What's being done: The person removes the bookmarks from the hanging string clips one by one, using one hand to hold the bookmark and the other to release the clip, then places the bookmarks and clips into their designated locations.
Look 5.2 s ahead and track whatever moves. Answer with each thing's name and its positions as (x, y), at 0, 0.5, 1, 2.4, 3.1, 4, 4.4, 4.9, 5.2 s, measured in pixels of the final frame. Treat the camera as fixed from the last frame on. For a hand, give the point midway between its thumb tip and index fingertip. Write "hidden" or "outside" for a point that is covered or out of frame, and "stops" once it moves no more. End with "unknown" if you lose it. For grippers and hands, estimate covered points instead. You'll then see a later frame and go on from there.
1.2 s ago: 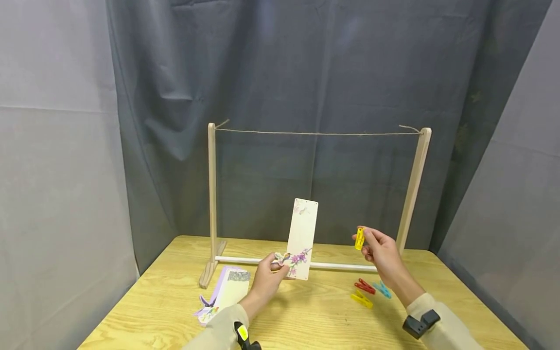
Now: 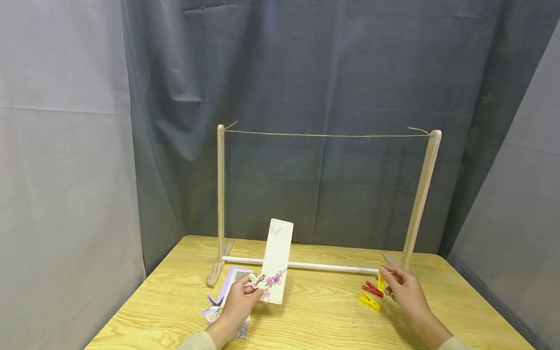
cream bookmark with pink flowers and a bird: (277, 262) (263, 270) (250, 277) (251, 299) (246, 307) stops
yellow plastic clothespin: (381, 282) (392, 299) (394, 307) stops
left hand: (270, 284) (253, 288) (244, 288) (247, 309) (243, 318) stops
right hand: (386, 264) (394, 280) (395, 289) (390, 296) stops

